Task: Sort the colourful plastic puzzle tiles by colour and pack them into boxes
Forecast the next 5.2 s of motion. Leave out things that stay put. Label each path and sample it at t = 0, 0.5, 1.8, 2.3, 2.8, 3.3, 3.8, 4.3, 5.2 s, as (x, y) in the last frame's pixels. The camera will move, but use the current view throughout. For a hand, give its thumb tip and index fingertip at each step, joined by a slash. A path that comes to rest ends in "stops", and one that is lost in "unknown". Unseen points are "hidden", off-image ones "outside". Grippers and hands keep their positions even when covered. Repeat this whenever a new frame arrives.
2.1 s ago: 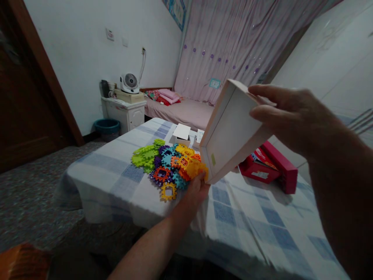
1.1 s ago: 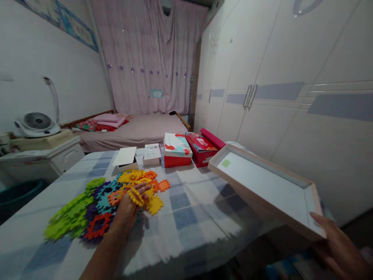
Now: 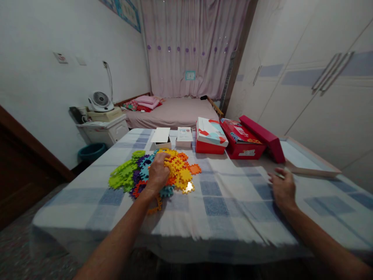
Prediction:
pile of colourful puzzle tiles: (154, 173) (159, 173) (162, 173) (163, 175) (169, 176) (175, 177) (194, 178) (198, 180) (197, 183)
left hand: (166, 170)/(174, 158) (195, 180)/(199, 163) (184, 176)/(185, 168) (157, 157)/(149, 152) unknown
right hand: (271, 174)/(276, 170) (213, 177)/(207, 174) (212, 179)/(207, 178) (213, 178)/(207, 177) (213, 178)/(208, 177) (218, 172)/(215, 168) (224, 167)/(220, 164) (237, 166)/(234, 162) (233, 166)/(231, 163)

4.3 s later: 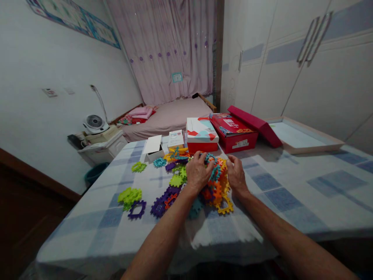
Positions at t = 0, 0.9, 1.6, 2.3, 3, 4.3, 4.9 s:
pile of colourful puzzle tiles: (192, 183) (194, 186) (195, 185) (198, 187) (196, 187) (202, 187) (199, 188)
left hand: (211, 160)/(206, 154) (177, 155)/(176, 159) (186, 154)/(185, 154) (215, 159)/(215, 150) (152, 190)/(149, 182) (156, 164)/(155, 160) (172, 171)/(171, 163)

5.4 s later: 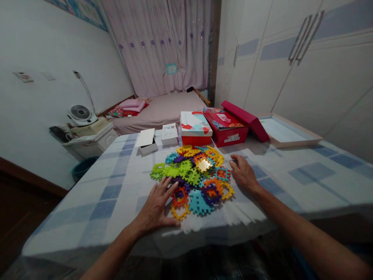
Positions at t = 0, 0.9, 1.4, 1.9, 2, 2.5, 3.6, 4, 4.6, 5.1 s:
pile of colourful puzzle tiles: (194, 176) (200, 173) (197, 170) (199, 172) (200, 172) (204, 177) (200, 172) (201, 170) (196, 174) (200, 173)
left hand: (179, 225)/(178, 183) (225, 197)/(227, 181) (221, 176)/(221, 170) unknown
right hand: (232, 161)/(230, 157) (231, 162)/(227, 161) (238, 156)/(232, 157) (234, 157)/(230, 155) (232, 158)/(229, 154) (222, 166)/(221, 155) (228, 161)/(224, 153) (232, 158)/(225, 154) (207, 164)/(203, 153) (228, 156)/(226, 151)

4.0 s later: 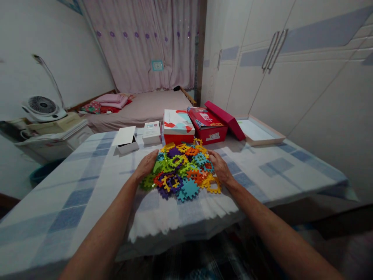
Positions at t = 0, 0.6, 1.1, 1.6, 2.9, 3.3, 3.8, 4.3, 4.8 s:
teal open-frame puzzle tile: hidden hidden (210, 166) (210, 166) (215, 161) (221, 157) (244, 153) stops
right hand: (211, 156)/(206, 152) (188, 162)/(185, 152) (208, 154)/(206, 150) (212, 166)/(209, 158) (212, 166)/(213, 156) (227, 160)/(222, 156) (241, 158)/(242, 151) (190, 197)/(191, 180) (183, 198)/(185, 183)

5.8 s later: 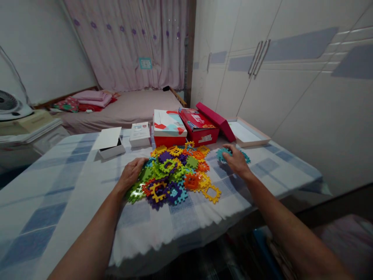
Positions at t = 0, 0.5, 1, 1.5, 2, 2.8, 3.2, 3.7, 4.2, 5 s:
teal puzzle tile: hidden hidden hidden hidden (188, 174) (187, 170) (230, 150) stops
teal puzzle tile: hidden hidden hidden hidden hidden hidden (190, 168) (188, 168) (212, 154) (219, 151)
left hand: (145, 160)/(150, 161) (146, 159)/(150, 161) (145, 160)/(150, 161) (145, 160)/(150, 162) (145, 160)/(150, 161) (146, 160)/(150, 161) (146, 159)/(150, 161) (145, 160)/(150, 161) (178, 186)/(181, 173) (153, 162)/(156, 155)
right hand: (225, 153)/(223, 147) (229, 160)/(234, 150) (189, 174)/(186, 163) (192, 172)/(193, 169) (182, 180)/(187, 173) (191, 166)/(191, 165) (225, 150)/(224, 147) (191, 169)/(193, 166) (213, 149)/(215, 150) (217, 157)/(214, 148)

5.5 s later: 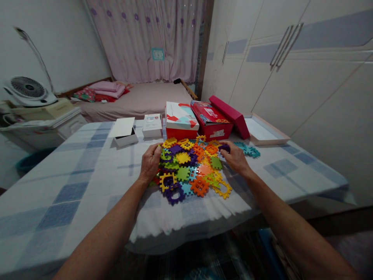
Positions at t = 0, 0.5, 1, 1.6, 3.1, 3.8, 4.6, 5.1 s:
pile of colourful puzzle tiles: (189, 167) (185, 168) (187, 168) (181, 165) (183, 166) (182, 164) (180, 166) (177, 167)
teal puzzle tile: (186, 189) (186, 189) (186, 189) (187, 187) (183, 186) (202, 152) (237, 148) (236, 149)
left hand: (159, 147)/(163, 145) (160, 147)/(164, 146) (179, 168)/(180, 153) (179, 170)/(179, 172) (177, 165)/(178, 165) (184, 169)/(187, 168) (214, 193)/(212, 191) (193, 168)/(196, 166)
right hand: (221, 150)/(218, 143) (190, 180)/(190, 169) (197, 162)/(193, 158) (192, 188)/(190, 185) (184, 186)/(185, 183) (201, 152)/(200, 149) (238, 142)/(237, 138) (201, 147)/(201, 142)

